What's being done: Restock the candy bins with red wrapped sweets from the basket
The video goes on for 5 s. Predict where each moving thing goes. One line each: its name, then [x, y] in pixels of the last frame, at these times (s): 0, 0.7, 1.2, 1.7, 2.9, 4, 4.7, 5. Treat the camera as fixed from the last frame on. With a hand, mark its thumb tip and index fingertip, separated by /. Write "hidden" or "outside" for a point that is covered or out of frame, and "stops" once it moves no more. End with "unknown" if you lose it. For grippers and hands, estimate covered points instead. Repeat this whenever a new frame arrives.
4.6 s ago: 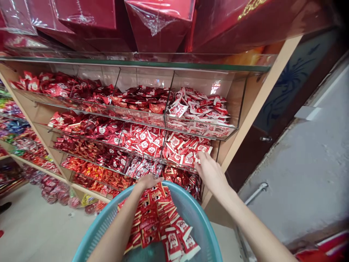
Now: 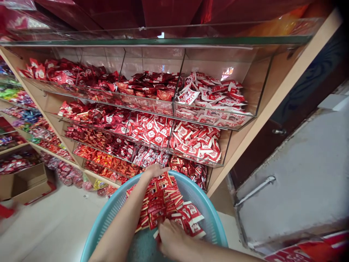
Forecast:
teal plastic basket: [155, 222] [157, 222] [155, 215] [157, 213] [154, 217] [153, 214] [155, 215] [155, 216]
red and white candy packet: hidden hidden hidden [183, 145] [178, 155] [167, 222] stops
right hand: [164, 246]/[158, 233] [167, 255]/[167, 243] [173, 195]/[175, 196] [180, 143]/[187, 144] [189, 157]/[183, 158] [168, 192]/[169, 196] [200, 141]/[197, 140] [204, 140]/[199, 140]

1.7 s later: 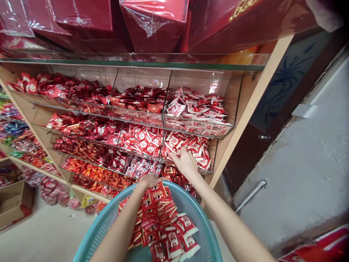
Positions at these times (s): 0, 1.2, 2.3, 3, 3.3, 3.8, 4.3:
teal plastic basket: [150, 229] [148, 234] [146, 230] [148, 231] [148, 232] [148, 234] [148, 238]
red and white candy packet: [158, 252] [157, 251] [156, 253] [156, 255] [156, 256] [158, 260] outside
red and white candy packet: [174, 154] [168, 166] [160, 238] [160, 240] stops
red and white candy packet: hidden hidden hidden [190, 149] [192, 148] [170, 210] [173, 233]
right hand: [172, 153]/[179, 154] [178, 167]/[174, 168] [161, 204]/[162, 209] [191, 150]/[188, 150] [193, 149]/[189, 149] [176, 196]/[175, 202] [169, 220]/[168, 227]

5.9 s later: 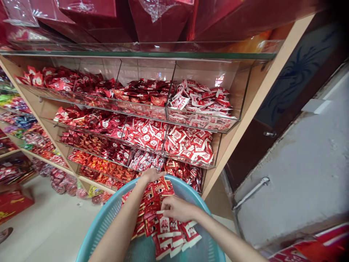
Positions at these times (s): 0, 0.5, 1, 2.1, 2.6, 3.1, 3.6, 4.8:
teal plastic basket: [152, 225] [151, 227] [152, 228] [153, 210] [152, 211] [151, 220] [152, 222] [152, 218]
red and white candy packet: [174, 226] hidden hidden [175, 220] [174, 221] [173, 220] hidden [172, 218]
red and white candy packet: hidden hidden hidden [188, 153] [190, 152] [181, 173] [178, 217] [180, 214]
right hand: [166, 214]/[164, 216] [164, 216]/[161, 216] [164, 249]/[163, 240] [187, 160]/[187, 150] [191, 156]/[188, 152] [187, 167]/[187, 173] [173, 206]/[180, 211] [209, 148]/[204, 149]

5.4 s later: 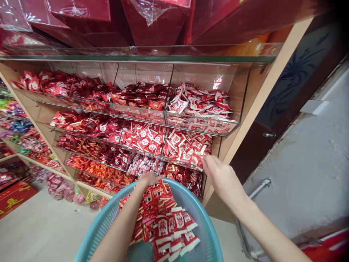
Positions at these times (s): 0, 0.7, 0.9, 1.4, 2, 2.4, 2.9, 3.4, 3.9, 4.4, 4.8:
red and white candy packet: [198, 160] [185, 201] [182, 199] [181, 201] [183, 205] stops
red and white candy packet: hidden hidden hidden hidden hidden hidden hidden [202, 154] [206, 160] [180, 197] [177, 194]
right hand: [205, 164]/[203, 167] [189, 193]/[190, 197] [188, 193]/[188, 197] [187, 202]/[182, 198] [190, 206]/[185, 205] [191, 194]/[186, 192] [202, 161]/[205, 154] [202, 161]/[203, 152] [206, 164]/[208, 161] [186, 194]/[183, 192] [178, 195]/[176, 197]

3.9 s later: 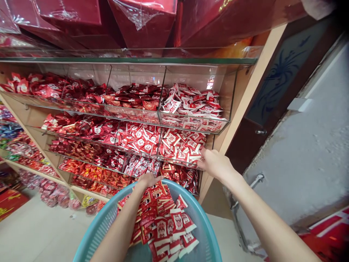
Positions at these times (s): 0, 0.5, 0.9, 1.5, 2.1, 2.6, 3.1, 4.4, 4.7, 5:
red and white candy packet: [200, 158] [176, 195] [174, 192] [177, 194] [175, 193] [175, 193] [174, 192] [171, 191] stops
red and white candy packet: hidden hidden hidden hidden hidden [196, 145] [184, 200] [182, 212] [182, 212] [186, 221]
red and white candy packet: hidden hidden hidden hidden hidden hidden hidden [189, 145] [186, 157] [160, 214]
right hand: [200, 162]/[202, 159] [183, 192]/[179, 190] [174, 194]/[173, 195] [189, 152]/[187, 151] [190, 149]/[193, 141] [197, 147]/[196, 143] [185, 199]/[187, 196] [188, 143]/[186, 139] [190, 161]/[185, 154] [161, 203]/[168, 213]

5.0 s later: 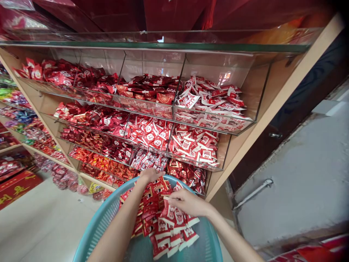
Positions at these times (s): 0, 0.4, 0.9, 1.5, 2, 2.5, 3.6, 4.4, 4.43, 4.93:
red and white candy packet: [191, 219] [190, 215] [189, 210] [190, 213] [190, 213] [190, 214] [192, 219] stops
red and white candy packet: hidden hidden hidden hidden [194, 144] [197, 144] [188, 206] [184, 203] stops
right hand: [170, 200]/[176, 211] [163, 206]/[168, 211] [165, 228]/[161, 218] [186, 171]/[183, 170] [186, 144]/[193, 138] [190, 144]/[196, 140] [187, 205]/[188, 198] [197, 181]/[195, 181] [199, 177]/[197, 176] [202, 152]/[208, 146]

